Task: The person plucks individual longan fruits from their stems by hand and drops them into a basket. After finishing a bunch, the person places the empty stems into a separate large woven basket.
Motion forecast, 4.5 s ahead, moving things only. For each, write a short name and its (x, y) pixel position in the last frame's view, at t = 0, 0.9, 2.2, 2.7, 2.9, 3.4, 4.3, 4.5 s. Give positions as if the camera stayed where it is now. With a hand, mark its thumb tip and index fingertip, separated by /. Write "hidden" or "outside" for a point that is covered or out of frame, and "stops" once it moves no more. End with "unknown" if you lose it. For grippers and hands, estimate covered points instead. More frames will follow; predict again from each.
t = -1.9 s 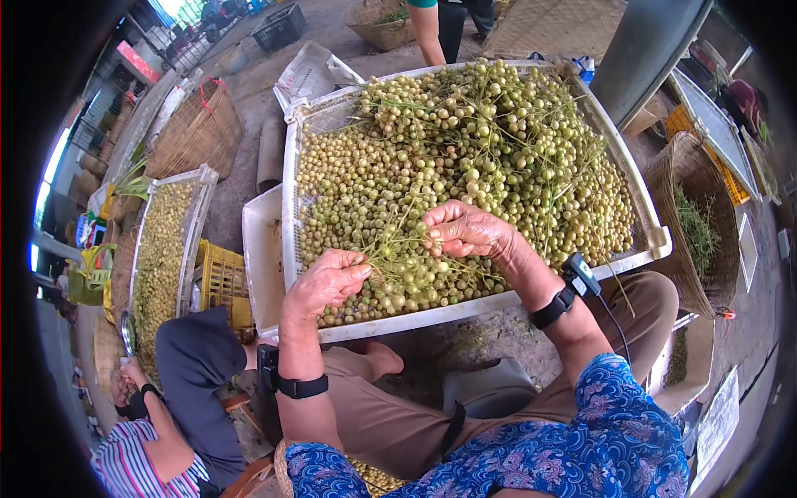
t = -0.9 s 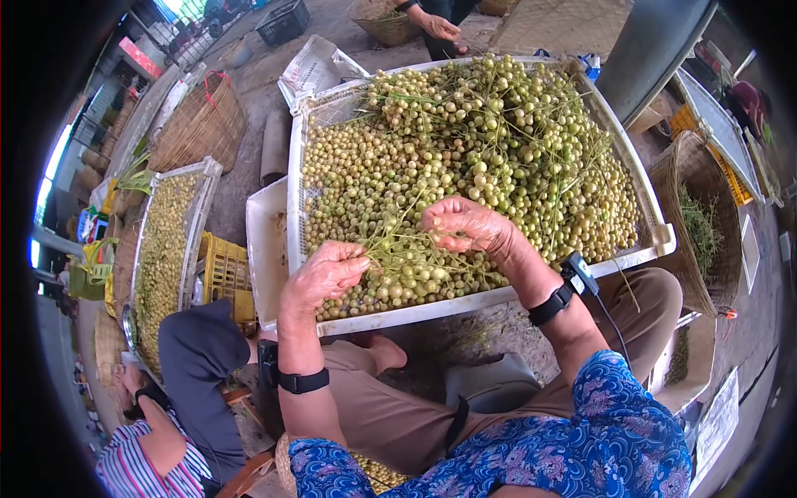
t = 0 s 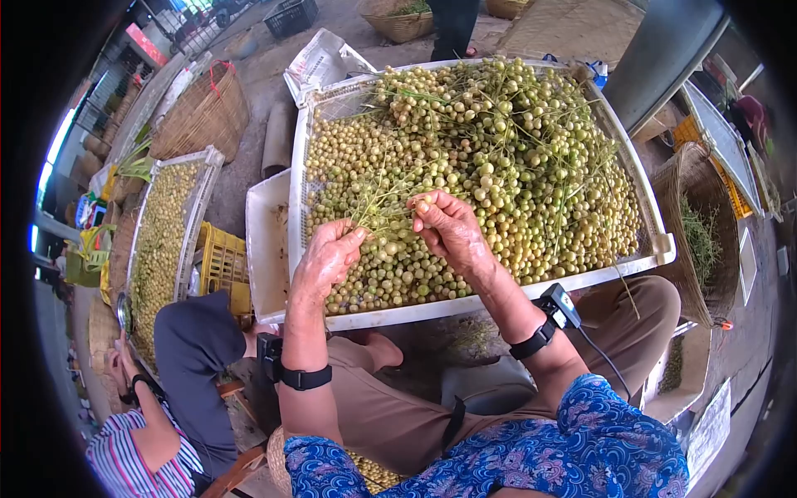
longan bunch with green stems: (384, 222) (381, 218) (364, 209) (368, 213) (377, 215) (375, 224) (372, 207) (371, 205)
left hand: (361, 228)/(363, 241) (363, 233)/(357, 251) (333, 225)/(340, 235) unknown
right hand: (423, 204)/(413, 205) (430, 184)/(433, 190) (431, 194)/(428, 186) (414, 192)/(413, 200) (436, 173)/(431, 180) (403, 193)/(376, 198) (391, 171)/(391, 174) (397, 168)/(393, 170)

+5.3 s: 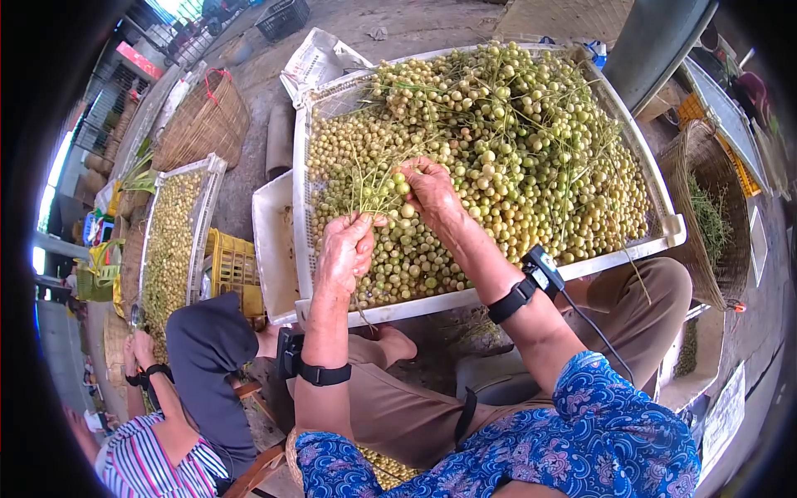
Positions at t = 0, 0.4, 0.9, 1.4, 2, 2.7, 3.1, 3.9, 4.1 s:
longan bunch with green stems: (377, 197) (373, 207) (366, 201) (358, 204) (367, 205) (389, 202) (354, 206) (389, 196) (387, 203)
left hand: (365, 213)/(381, 224) (347, 222)/(366, 232) (340, 218)/(359, 228) (330, 220)/(353, 228) (337, 219)/(361, 228) (362, 220)/(383, 234) (334, 220)/(356, 227) (375, 221)/(391, 229) (363, 219)/(381, 228)
right hand: (396, 169)/(399, 172) (412, 169)/(404, 166) (405, 179)/(399, 177) (434, 155)/(434, 137) (454, 155)/(451, 154) (426, 182)/(424, 185) (450, 187)/(437, 198) (414, 191)/(420, 195) (447, 177)/(447, 179)

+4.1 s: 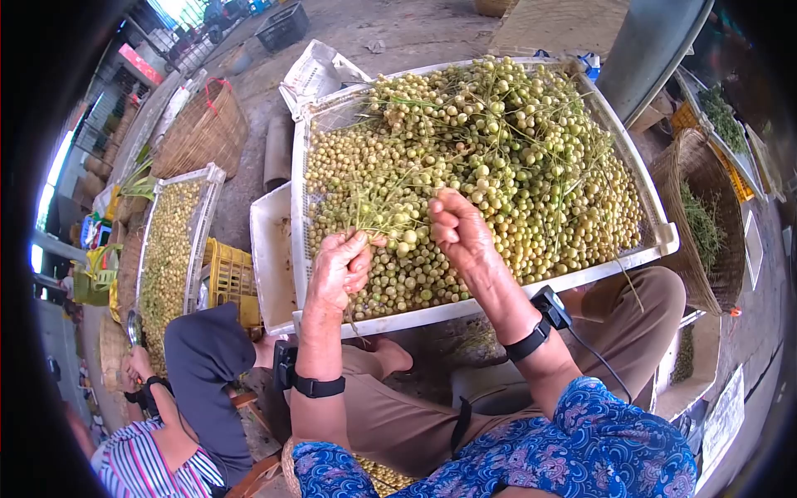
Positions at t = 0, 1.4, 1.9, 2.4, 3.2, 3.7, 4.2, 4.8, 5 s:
longan bunch with green stems: (384, 217) (374, 220) (393, 210) (412, 203) (423, 206) (436, 214) (422, 203) (404, 217) (411, 223)
left hand: (361, 232)/(378, 241) (358, 230)/(359, 237) (357, 240)/(366, 241) (380, 223)/(385, 204) (390, 236)/(398, 228) (396, 238)/(393, 225) (385, 235)/(377, 229) (380, 220)/(383, 225) (386, 224)/(389, 230)
right hand: (442, 192)/(442, 193) (391, 236)/(388, 216) (418, 222)/(410, 216) (470, 209)/(463, 217) (448, 234)/(448, 225) (459, 226)/(455, 222) (450, 217)/(448, 214) (430, 222)/(429, 210) (434, 235)/(434, 238)

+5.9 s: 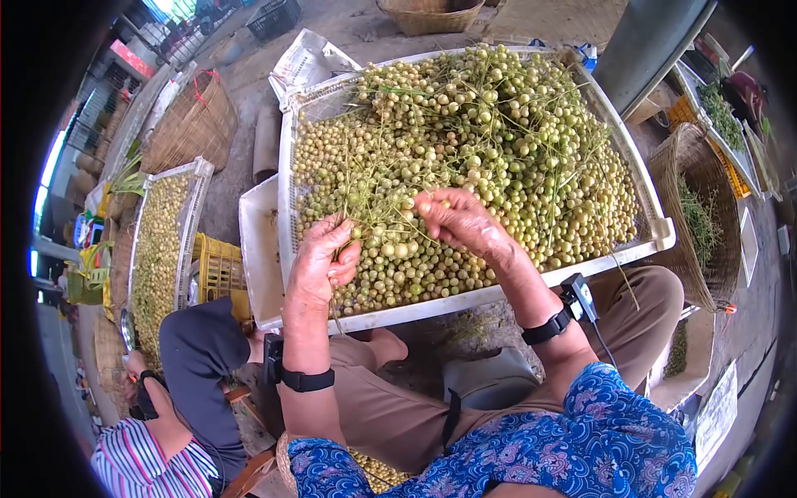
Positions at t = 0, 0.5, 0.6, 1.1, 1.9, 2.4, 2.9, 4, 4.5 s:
longan bunch with green stems: (384, 218) (369, 217) (376, 220) (375, 219) (364, 217) (369, 212) stops
right hand: (422, 204)/(415, 210) (433, 206)/(425, 222) (421, 209)/(410, 213) (418, 214)/(413, 223) (459, 186)/(447, 205) (399, 207)/(382, 185) (409, 189)/(403, 192) (410, 214)/(406, 207) (418, 215)/(407, 225)

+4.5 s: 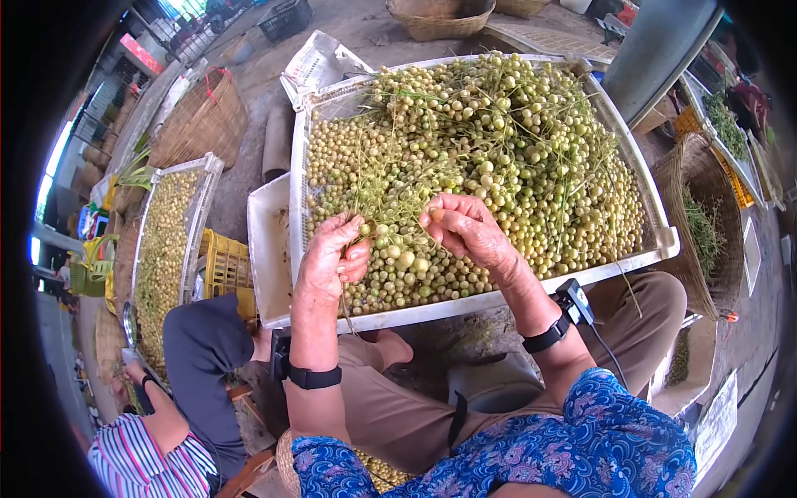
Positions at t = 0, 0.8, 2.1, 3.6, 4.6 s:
longan bunch with green stems: (390, 218) (392, 216) (416, 214) (391, 200) (374, 208)
left hand: (356, 218)/(356, 227) (364, 226)/(364, 224) (393, 239)/(386, 210) (383, 220)/(378, 229) (350, 215)/(348, 223)
right hand: (435, 217)/(425, 227) (406, 236)/(395, 240) (426, 226)/(409, 229) (427, 200)/(425, 195) (443, 206)/(413, 225)

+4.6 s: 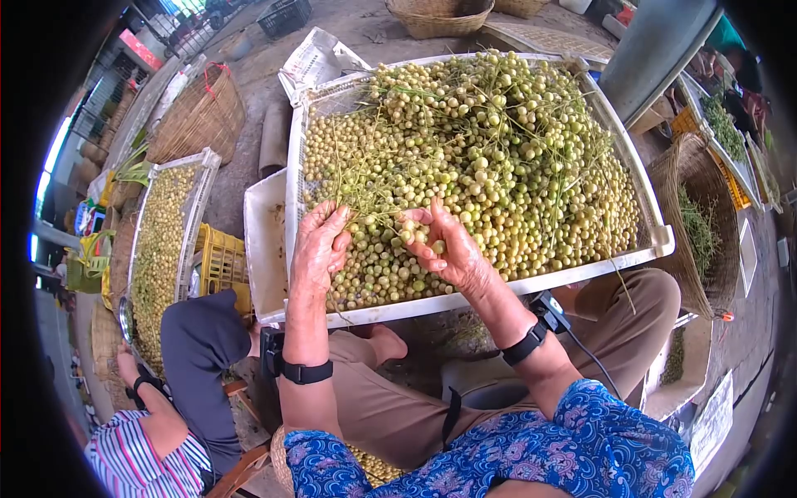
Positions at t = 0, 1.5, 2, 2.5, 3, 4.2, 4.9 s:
longan bunch with green stems: (369, 202) (363, 196) (381, 201) (371, 189) (393, 194) stops
left hand: (346, 208)/(343, 215) (346, 203)/(344, 209) (360, 210)/(358, 218) (356, 200)/(354, 213) (382, 213)/(382, 222) stops
right hand: (437, 201)/(408, 218) (427, 218)/(410, 244) (417, 211)/(408, 235) (406, 245)/(395, 264) (406, 213)/(397, 236) (405, 224)/(400, 236) (422, 214)/(412, 228)

